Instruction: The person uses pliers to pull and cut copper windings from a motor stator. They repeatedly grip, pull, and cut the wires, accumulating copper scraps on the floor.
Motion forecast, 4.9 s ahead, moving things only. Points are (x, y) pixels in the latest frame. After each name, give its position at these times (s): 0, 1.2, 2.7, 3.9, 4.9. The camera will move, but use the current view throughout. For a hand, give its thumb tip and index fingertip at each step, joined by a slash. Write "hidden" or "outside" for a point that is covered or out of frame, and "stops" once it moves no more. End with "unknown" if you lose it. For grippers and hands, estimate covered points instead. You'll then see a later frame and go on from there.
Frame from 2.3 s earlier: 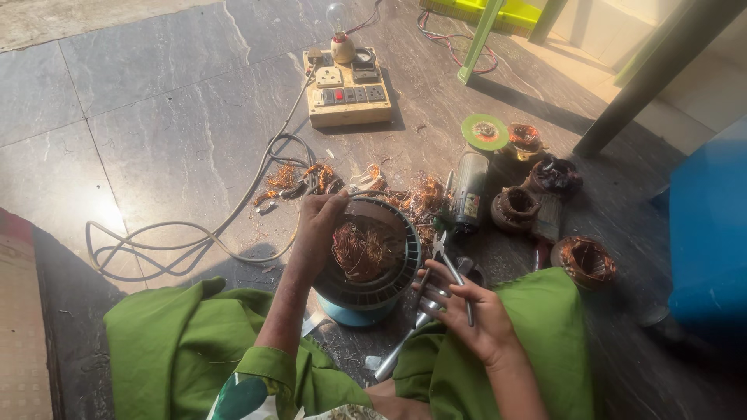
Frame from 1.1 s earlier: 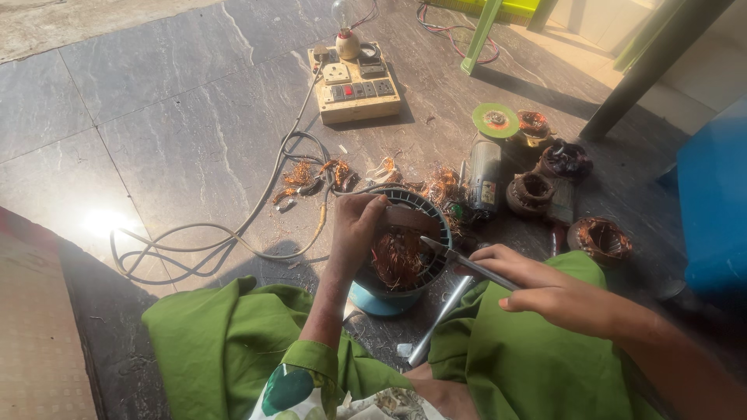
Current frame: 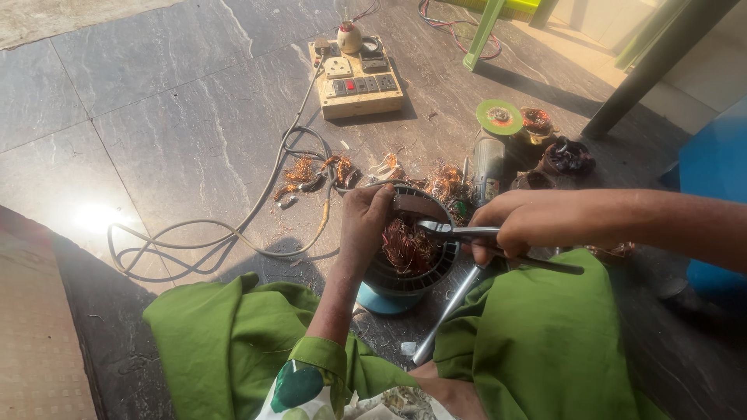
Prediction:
metal cutting pliers: (473, 234) (430, 170) (492, 272) (525, 213) (528, 225)
motor stator in round blue housing: (403, 245) (393, 192) (439, 221) (466, 219) (466, 221)
bright copper wire bundle: hidden hidden (447, 228) (478, 222) (470, 228)
left hand: (388, 186)/(403, 199) (379, 146)/(389, 163) (425, 178)/(427, 198) (446, 171)/(451, 188) (448, 177)/(446, 198)
right hand: (510, 253)/(488, 260) (444, 178)/(447, 185) (500, 284)/(503, 274) (526, 218)/(520, 208) (559, 245)/(531, 229)

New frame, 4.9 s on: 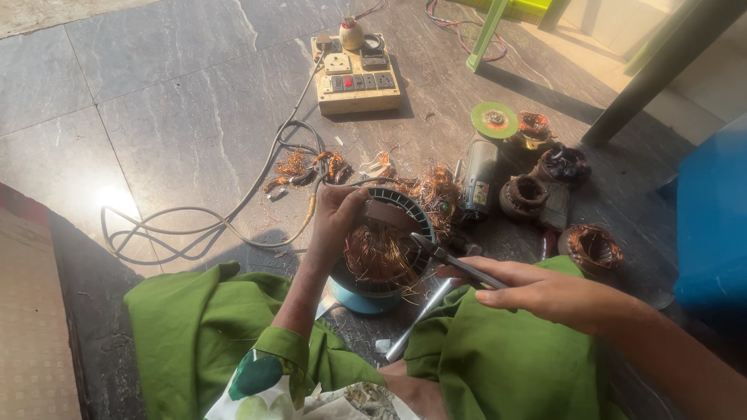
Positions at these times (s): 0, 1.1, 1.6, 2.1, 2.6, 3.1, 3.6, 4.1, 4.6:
metal cutting pliers: (453, 261) (411, 249) (406, 247) (413, 253) (495, 368) (528, 245) (467, 221) (450, 240) (422, 294)
motor stator in round blue housing: (381, 247) (357, 242) (359, 242) (364, 245) (364, 218) (395, 252) (361, 239) (356, 241) (350, 245)
bright copper wire bundle: (388, 257) (400, 256) (399, 256) (394, 248) (453, 334) (494, 199) (423, 196) stops
left hand: (362, 191)/(360, 217) (348, 190)/(357, 208) (349, 190)/(357, 208) (352, 188)/(360, 211) (332, 158)/(341, 183) (371, 188)/(377, 216) (328, 183)/(341, 201) (325, 186)/(338, 205) (325, 198)/(338, 211)
right hand: (480, 295)/(461, 265) (428, 267)/(425, 255) (409, 251)/(408, 270) (424, 274)/(412, 236) (497, 374)/(499, 342) (511, 263)/(517, 244) (454, 237)/(451, 225) (445, 252)/(438, 233) (427, 331)/(404, 289)

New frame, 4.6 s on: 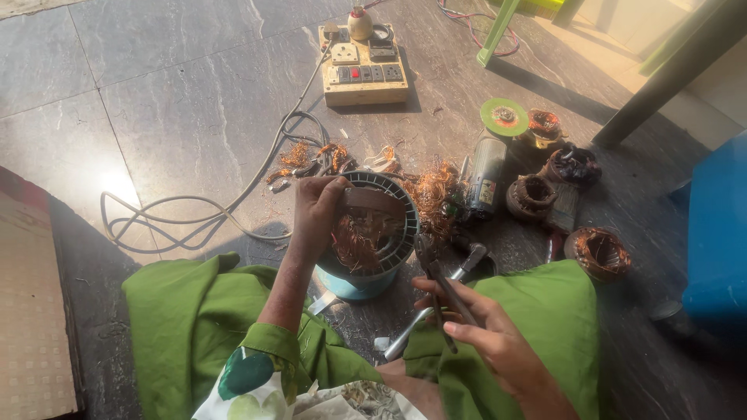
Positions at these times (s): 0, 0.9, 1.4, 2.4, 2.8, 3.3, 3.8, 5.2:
metal cutting pliers: (444, 289) (398, 263) (385, 253) (394, 239) (390, 276) (424, 331) (467, 275) (447, 294)
motor stator in round blue housing: (365, 233) (348, 239) (337, 239) (358, 234) (372, 246) (373, 262) (365, 271) (368, 268)
reddish copper wire bundle: hidden hidden hidden hidden hidden (373, 255) (396, 263) (388, 270)
left hand: (341, 181)/(354, 197) (329, 184)/(343, 199) (322, 185)/(338, 198) (343, 172)/(343, 194) (367, 185)/(362, 208) (353, 194)/(361, 225) (365, 197)/(368, 231) (358, 204)/(362, 230)
right hand: (449, 329)/(424, 283) (398, 272)/(384, 280) (376, 248)/(380, 270) (399, 268)/(420, 261) (421, 281)/(410, 316) (433, 360)/(413, 358) (451, 305)/(451, 288) (486, 342)/(438, 300)

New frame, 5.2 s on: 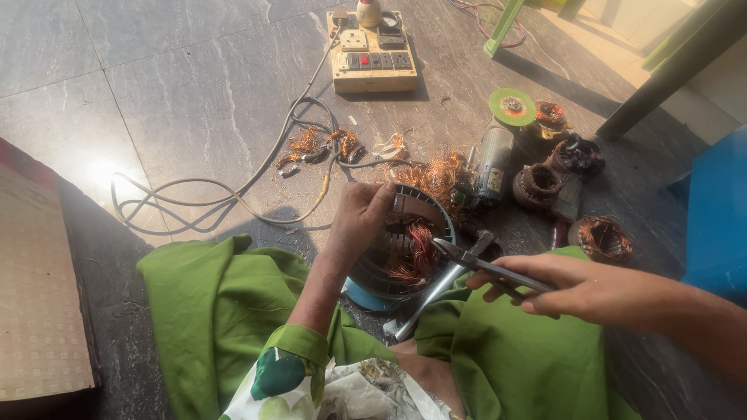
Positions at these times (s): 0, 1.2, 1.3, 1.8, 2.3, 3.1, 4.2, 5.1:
metal cutting pliers: (481, 267) (452, 253) (451, 261) (453, 224) (456, 214) (470, 244) (472, 219) (459, 206)
motor stator in round blue housing: (399, 245) (389, 252) (388, 250) (390, 248) (397, 243) (403, 239) (396, 239) (390, 257)
reddish copper wire bundle: (418, 247) (411, 246) (409, 250) (410, 232) (416, 241) (422, 244) (423, 245) (421, 237)
left hand: (391, 184)/(392, 210) (381, 180)/(382, 207) (380, 180)/(381, 210) (383, 170)/(377, 204) (401, 178)/(389, 208) (380, 177)/(392, 210) (389, 181)/(396, 208) (397, 181)/(393, 208)
right hand: (521, 309)/(471, 274) (448, 268)/(472, 279) (447, 288)/(456, 282) (453, 252)/(472, 243) (471, 190)/(467, 190) (470, 272)/(481, 251) (513, 235)/(489, 230) (475, 207)/(470, 197)

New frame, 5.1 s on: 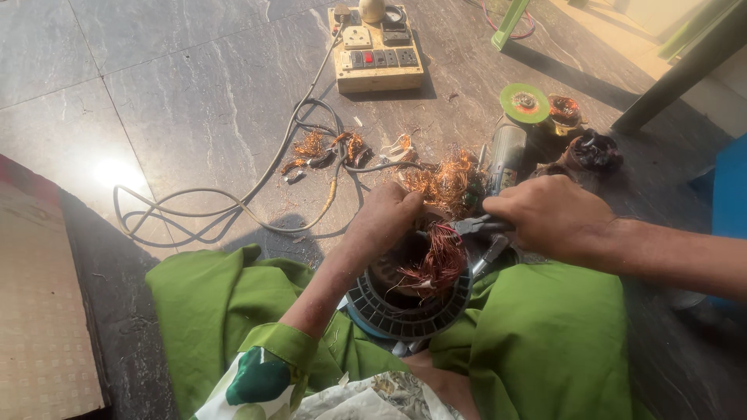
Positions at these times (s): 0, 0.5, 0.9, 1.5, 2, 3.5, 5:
metal cutting pliers: (483, 225) (511, 274) (588, 239) (476, 224) (476, 221) (485, 256) (438, 247)
motor stator in round blue housing: (409, 278) (412, 263) (406, 241) (399, 237) (395, 237) (398, 240) (385, 241)
reddish copper wire bundle: (441, 257) (473, 333) (571, 201) (460, 182) (455, 172) stops
dark copper wire bundle: hidden hidden (412, 230) (404, 230) (397, 235) (408, 243) (402, 231)
left hand: (414, 197)/(410, 225) (404, 185)/(402, 215) (367, 172)/(382, 203) (352, 175)/(370, 204) (349, 180)/(365, 206) (366, 182)/(379, 205) (363, 171)/(372, 200)
right hand: (501, 226)/(495, 215) (502, 204)/(523, 229) (553, 249)/(575, 248) (465, 237)/(486, 220) (472, 224)/(472, 220) (488, 304)/(461, 261) (457, 279)/(441, 248)

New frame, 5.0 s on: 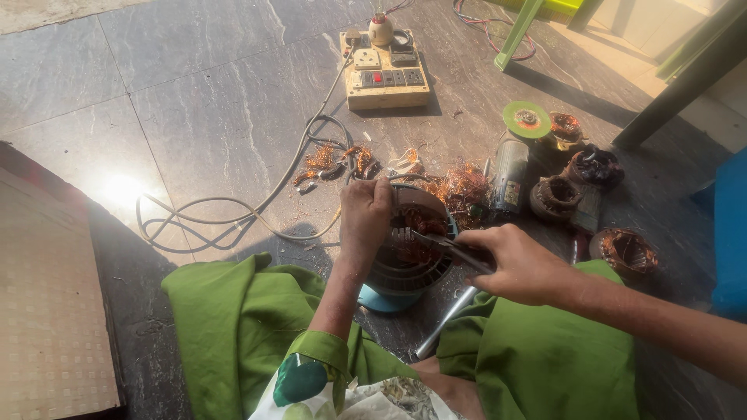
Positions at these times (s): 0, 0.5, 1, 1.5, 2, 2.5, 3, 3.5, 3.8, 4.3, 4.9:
metal cutting pliers: (455, 251) (472, 215) (459, 252) (526, 221) (516, 297) (467, 307) (469, 292) (467, 272) (475, 285) (457, 311) (481, 299)
motor stator in round blue housing: (404, 245) (405, 237) (412, 237) (419, 248) (421, 248) (421, 251) (421, 249) (421, 247) (419, 246) (421, 249) (428, 263)
dark copper wire bundle: (420, 236) (427, 213) (434, 224) (451, 208) (440, 211) (437, 212) (436, 213) (433, 211) (431, 221) (434, 230) (450, 247)
left hand: (383, 178)/(391, 206) (387, 166)/(387, 195) (390, 169)/(395, 202) (402, 174)/(408, 205) (402, 177)/(406, 207) (400, 177)/(404, 209) (401, 176)/(408, 205) (401, 178)/(406, 206) (402, 181)/(410, 205) (400, 183)/(408, 210) (425, 188)/(423, 214)
right hand: (474, 281)/(458, 252) (493, 219)/(471, 200) (456, 291)/(450, 274) (588, 246)/(561, 217) (513, 330)/(527, 304) (489, 354)/(451, 302) (519, 330)/(449, 288) (502, 295)/(456, 280) (487, 265)/(471, 281) (466, 289)/(448, 303) (468, 317)/(471, 319)

